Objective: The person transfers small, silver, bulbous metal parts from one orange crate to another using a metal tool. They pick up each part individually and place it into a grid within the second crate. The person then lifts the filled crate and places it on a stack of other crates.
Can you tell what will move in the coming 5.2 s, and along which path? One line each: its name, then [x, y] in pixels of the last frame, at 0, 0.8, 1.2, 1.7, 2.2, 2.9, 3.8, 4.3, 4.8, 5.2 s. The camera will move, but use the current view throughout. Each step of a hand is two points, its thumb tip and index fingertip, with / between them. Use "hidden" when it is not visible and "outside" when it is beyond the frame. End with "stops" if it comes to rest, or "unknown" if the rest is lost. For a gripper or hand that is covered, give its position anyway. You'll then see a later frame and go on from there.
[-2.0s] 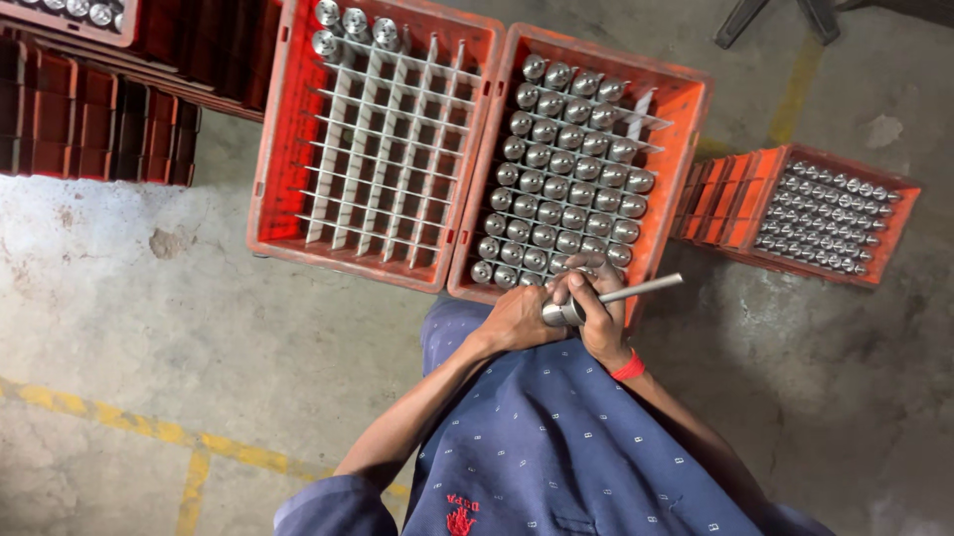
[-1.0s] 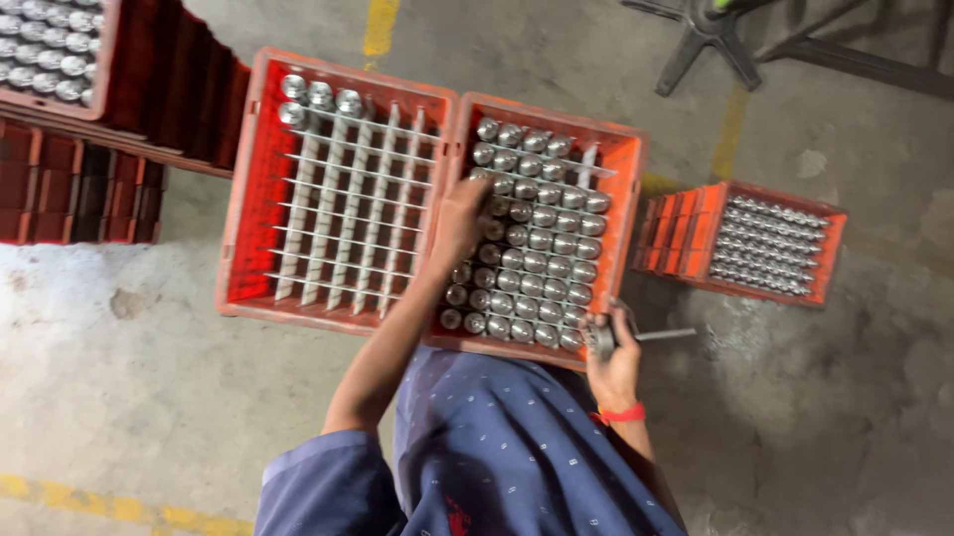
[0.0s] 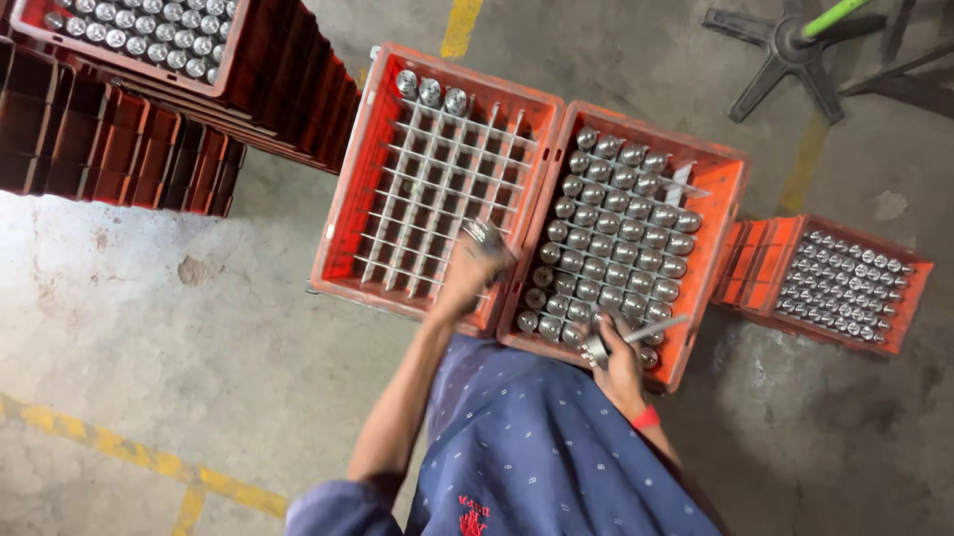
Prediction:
metal tool with round head and rod handle: [628, 338] [708, 342] [720, 375] [692, 380] [659, 388] [640, 334] [699, 376] [667, 386] [639, 333] [638, 319]
silver bulbous metal part: [483, 238] [601, 303] [663, 188] [670, 192] stops
silver bulbous metal part: [456, 100] [456, 100] [456, 100] [456, 100] [464, 152] [588, 356] [694, 198] stops
silver bulbous metal part: [431, 91] [431, 91] [431, 91] [431, 91] [431, 91] [431, 91] [431, 91] [434, 90] [525, 238] [578, 334]
left hand: [517, 255]/[509, 260] [603, 322]/[588, 282] [628, 202]/[672, 175] [463, 128]/[442, 92] [490, 174]/[455, 145] [599, 374]/[586, 351] [584, 184]/[588, 162] [443, 101]/[433, 67] [556, 251]/[551, 244] [580, 351]/[583, 321]
right hand: [607, 320]/[597, 310] [685, 312]/[688, 300] [698, 345]/[704, 332] [720, 355]/[707, 362] [648, 363]/[637, 354] [600, 319]/[597, 305] [734, 363]/[714, 353] [664, 364]/[644, 369] [618, 313]/[609, 310] [607, 299]/[607, 289]

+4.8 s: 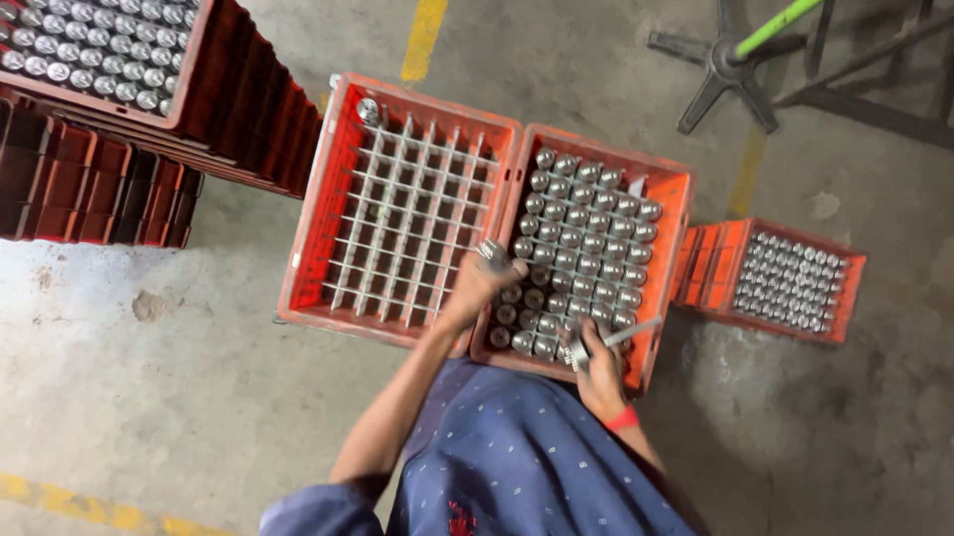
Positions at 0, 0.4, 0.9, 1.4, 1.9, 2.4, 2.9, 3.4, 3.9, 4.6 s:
metal tool with round head and rod handle: [608, 341] [606, 328] [642, 345] [706, 360] [687, 380] [643, 413] [606, 331] [605, 331] [702, 385] hidden
silver bulbous metal part: [493, 256] [550, 346] [593, 360] [627, 185] stops
silver bulbous metal part: [368, 110] [368, 110] [368, 110] [368, 110] [368, 110] [364, 116] [513, 335] [558, 360] [636, 196] [658, 190]
left hand: [524, 266]/[519, 260] [553, 362]/[554, 333] [586, 379]/[579, 355] [592, 209]/[624, 169] [410, 157]/[391, 120] [378, 131]/[347, 88] [526, 345]/[522, 325] [567, 383]/[558, 357] [607, 210]/[626, 174] [576, 400]/[577, 327]
right hand: [588, 323]/[579, 320] [576, 310]/[575, 300] [606, 323]/[607, 315] [696, 335]/[699, 328] [707, 357]/[692, 362] [642, 388]/[626, 383] [584, 313]/[575, 306] [572, 323]/[569, 310] [691, 356]/[693, 348] [530, 376]/[527, 361]

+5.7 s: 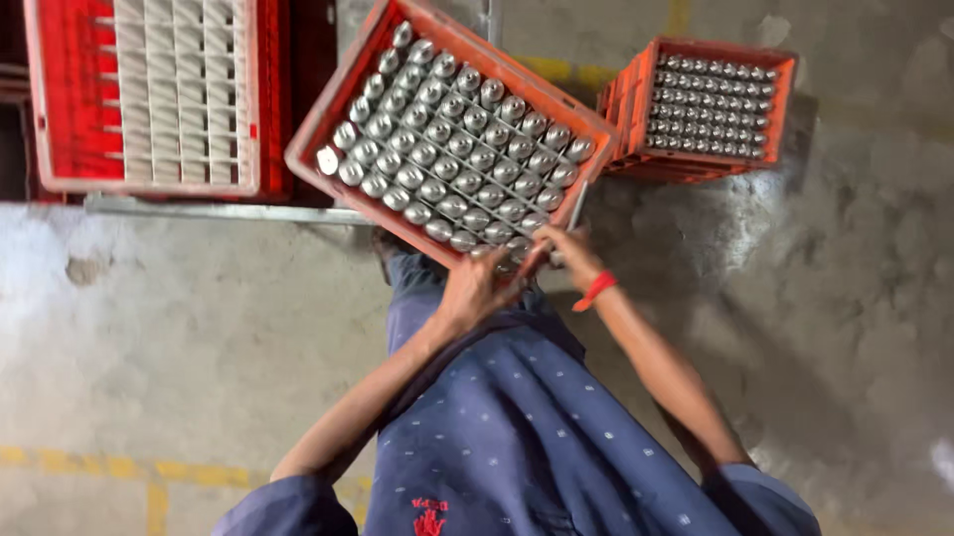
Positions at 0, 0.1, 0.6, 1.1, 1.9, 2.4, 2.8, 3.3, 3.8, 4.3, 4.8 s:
metal tool with round head and rod handle: [572, 220] [590, 200] [594, 179] [625, 223] [796, 205] [799, 142] [819, 155] [662, 236] [533, 301] [379, 186] [313, 123]
orange crate with grid divider: [453, 143] [464, 153] [466, 176] [501, 216] [712, 179] [717, 113] stops
left hand: [511, 280]/[505, 259] [445, 236]/[441, 190] [347, 175]/[340, 189] [387, 267]/[377, 268] [630, 180]/[604, 180] [647, 97]/[621, 108] [637, 219]/[595, 218] [588, 373]/[575, 381] [438, 351]/[445, 305] [348, 354]/[335, 356] [282, 357]/[280, 356]
right hand: [534, 227]/[535, 237] [557, 209]/[562, 202] [574, 211]/[580, 209] [604, 248]/[609, 251] [768, 214]/[768, 217] [767, 146]/[777, 151] [790, 131]/[772, 153] [658, 245]/[656, 237] [524, 319]/[530, 312] [341, 185]/[354, 216] [274, 126]/[306, 135]

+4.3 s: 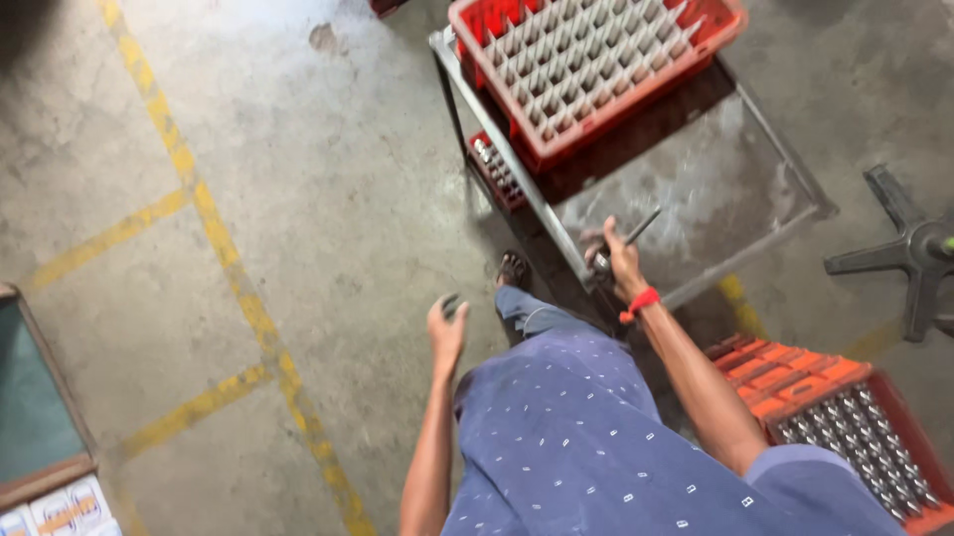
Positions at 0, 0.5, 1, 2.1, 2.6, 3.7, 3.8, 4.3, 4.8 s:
metal tool with round head and rod handle: [623, 241] [633, 165] [711, 330] [688, 320] [460, 179] outside outside outside hidden
orange crate with grid divider: [593, 57] [605, 70] [697, 206] [687, 213] stops
left hand: [465, 297]/[452, 287] [428, 248]/[423, 245] [561, 205]/[560, 182] [422, 206]/[415, 204] [307, 199]/[330, 214] outside [293, 3]/[288, 17] outside outside
right hand: [607, 215]/[581, 236] [613, 141]/[614, 163] [686, 312]/[680, 321] [694, 289]/[680, 295] [449, 177]/[462, 177] outside outside outside outside

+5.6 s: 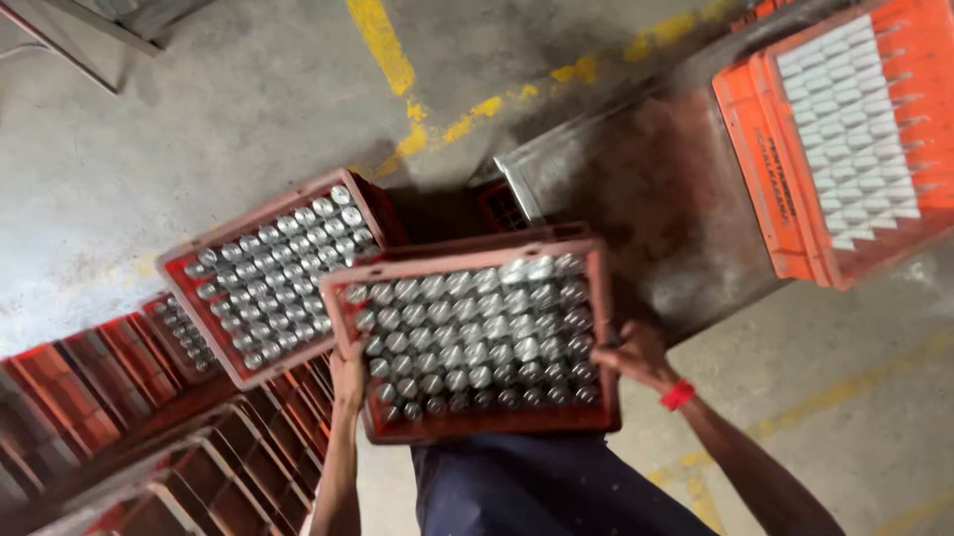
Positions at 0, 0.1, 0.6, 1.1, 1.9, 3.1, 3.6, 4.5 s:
metal tool with round head and rod handle: hidden hidden [722, 332] [690, 333] [872, 212] [870, 74] stops
orange crate with grid divider: [857, 137] [857, 137] [857, 137] [857, 137] [857, 137] [773, 120] [780, 121] [784, 125]
dull orange crate of metal parts: [471, 339] [521, 329] [638, 251] [639, 219] [619, 207] [608, 215] [611, 213] [617, 215]
left hand: [367, 332]/[364, 329] [409, 319]/[390, 330] [594, 161]/[550, 158] [653, 102]/[595, 97] [572, 294]/[533, 294] [564, 309]/[538, 324] stops
right hand: [595, 355]/[615, 355] [634, 337]/[641, 345] [688, 331]/[686, 336] [664, 313]/[658, 316] [844, 195]/[811, 207] [839, 108]/[828, 88] stops

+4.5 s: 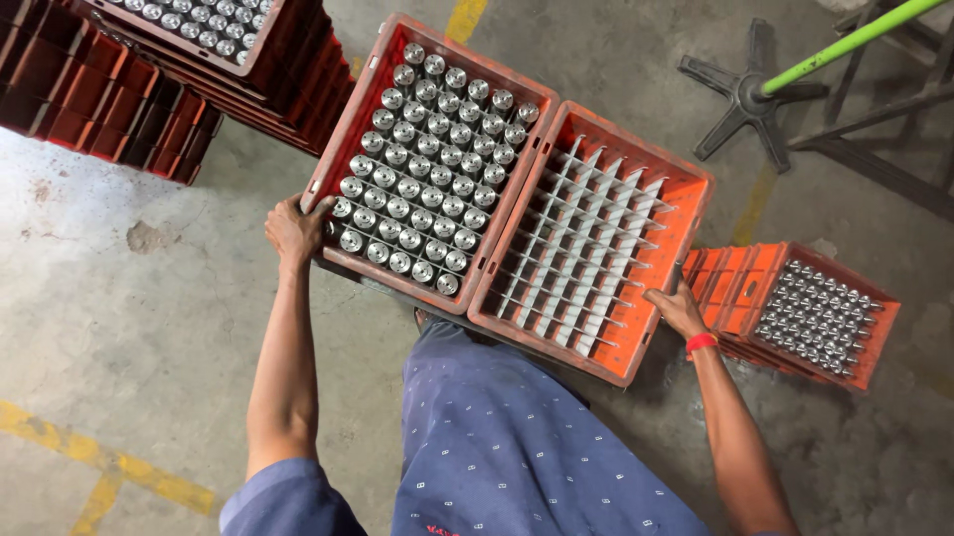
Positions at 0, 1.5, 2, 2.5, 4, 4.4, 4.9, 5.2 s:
metal tool with round head and rod handle: [671, 283] [565, 337] [564, 352] [601, 319] [564, 323] [572, 327] [581, 320] [594, 319]
silver bulbous metal part: [447, 283] [447, 283] [459, 289] [526, 314] [492, 306] stops
silver bulbous metal part: [423, 271] [423, 271] [423, 271] [423, 271] [427, 272] [482, 252] [550, 329] [540, 327]
left hand: [336, 193]/[312, 189] [451, 286]/[467, 289] [442, 303]/[458, 281] [528, 327]/[522, 307] [448, 278]/[447, 253] [496, 272]/[488, 270] [543, 355]/[535, 329] [529, 348]/[522, 324]
right hand: [640, 285]/[648, 269] [552, 318]/[534, 322] [545, 332]/[534, 331] [573, 297]/[573, 284] [548, 307]/[531, 315] [554, 311]/[546, 304] [554, 300]/[553, 290] [569, 302]/[568, 292]

